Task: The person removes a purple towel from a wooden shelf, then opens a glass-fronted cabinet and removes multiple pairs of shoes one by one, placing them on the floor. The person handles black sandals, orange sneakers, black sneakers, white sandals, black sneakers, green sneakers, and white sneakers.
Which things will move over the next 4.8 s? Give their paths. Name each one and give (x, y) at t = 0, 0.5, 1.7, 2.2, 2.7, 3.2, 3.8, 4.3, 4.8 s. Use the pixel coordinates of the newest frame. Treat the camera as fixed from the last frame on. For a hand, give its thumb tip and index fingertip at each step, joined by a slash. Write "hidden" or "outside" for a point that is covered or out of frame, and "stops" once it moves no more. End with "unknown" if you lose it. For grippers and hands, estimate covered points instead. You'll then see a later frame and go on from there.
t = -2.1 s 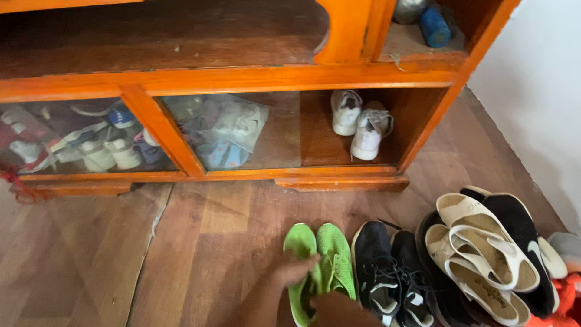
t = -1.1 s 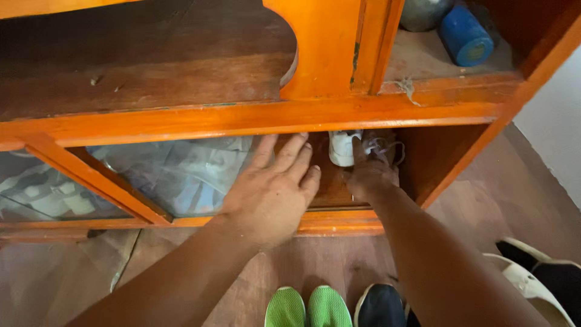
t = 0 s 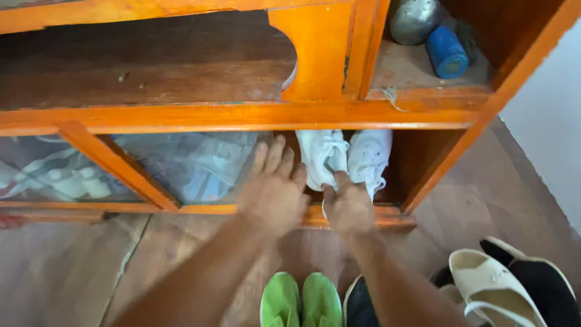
pair of white sneakers: (347, 163) (333, 235) (258, 276) (274, 277) (285, 270) (281, 265) (284, 263) (261, 282) outside
left hand: (303, 203)/(298, 167) (322, 259)/(317, 249) (219, 296)/(247, 288) (237, 315)/(264, 305) outside/(266, 300) (228, 295)/(235, 260) (223, 263)/(219, 254) (189, 249)/(207, 259) (174, 294)/(184, 294)
right hand: (327, 187)/(336, 175) (335, 314)/(326, 267) (278, 297)/(290, 264) (279, 306)/(303, 276) (306, 282)/(297, 281) (326, 270)/(316, 276) (323, 275)/(327, 257) (290, 306)/(285, 287) outside

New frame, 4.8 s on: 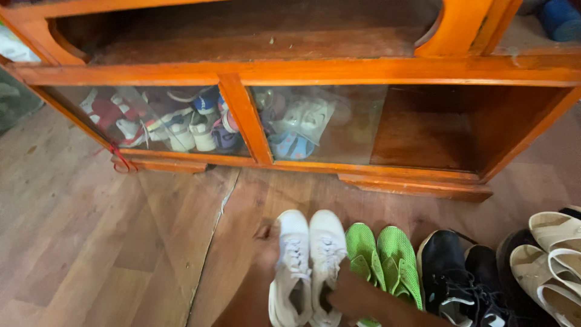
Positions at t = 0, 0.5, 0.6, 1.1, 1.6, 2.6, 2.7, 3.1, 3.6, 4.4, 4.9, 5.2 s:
pair of white sneakers: (309, 265) (312, 264) (319, 258) (321, 239) stops
sliding glass cabinet door: (320, 124) (320, 124) (320, 124) (320, 124) (320, 124) (375, 125) (380, 127) (416, 128) (435, 135) stops
white shoes in a clear plastic bag: (304, 116) (304, 116) (304, 116) (304, 116) (304, 116) (304, 116) (304, 116) (304, 116) (304, 116) (316, 125) (322, 130) (299, 154)
left hand: (278, 225)/(280, 229) (307, 259)/(279, 246) (315, 256)/(291, 244) (306, 218)/(282, 201) (280, 142)/(249, 129) (268, 132)/(244, 108) (275, 130)/(249, 114) (274, 116)/(248, 118) (276, 117)/(249, 115) (276, 120)/(251, 120) (273, 125)/(249, 129) (287, 162)/(300, 165)
right hand: (330, 303)/(331, 279) (339, 277)/(344, 245) (343, 273)/(350, 242) (347, 262)/(348, 252) (367, 119)/(376, 109) (352, 135)/(356, 114) (324, 151)/(318, 130) (357, 153)/(351, 128) (333, 162)/(335, 142) (323, 145)/(327, 146) (333, 156)/(333, 156) (312, 197)/(313, 196)

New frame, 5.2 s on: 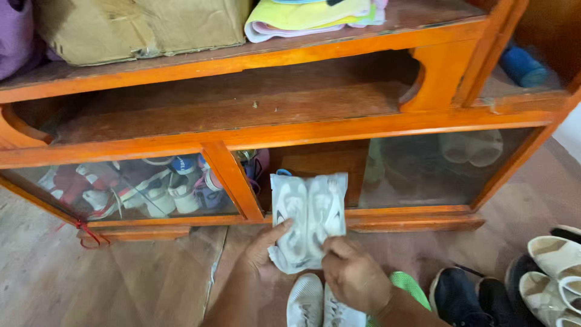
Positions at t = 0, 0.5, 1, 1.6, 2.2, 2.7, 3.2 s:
white shoes in a clear plastic bag: (309, 220) (351, 243) (337, 256) (319, 274) (319, 304) outside (265, 326)
left hand: (291, 222)/(304, 221) (327, 231)/(330, 222) (289, 222)/(310, 225) (286, 232)/(302, 238) (309, 262)/(295, 254) (249, 314)/(237, 298) (274, 321)/(242, 314)
right hand: (329, 270)/(331, 270) (376, 219)/(362, 221) (361, 232)/(346, 235) (325, 244)/(316, 246) (327, 282)/(348, 261) outside/(278, 300) outside

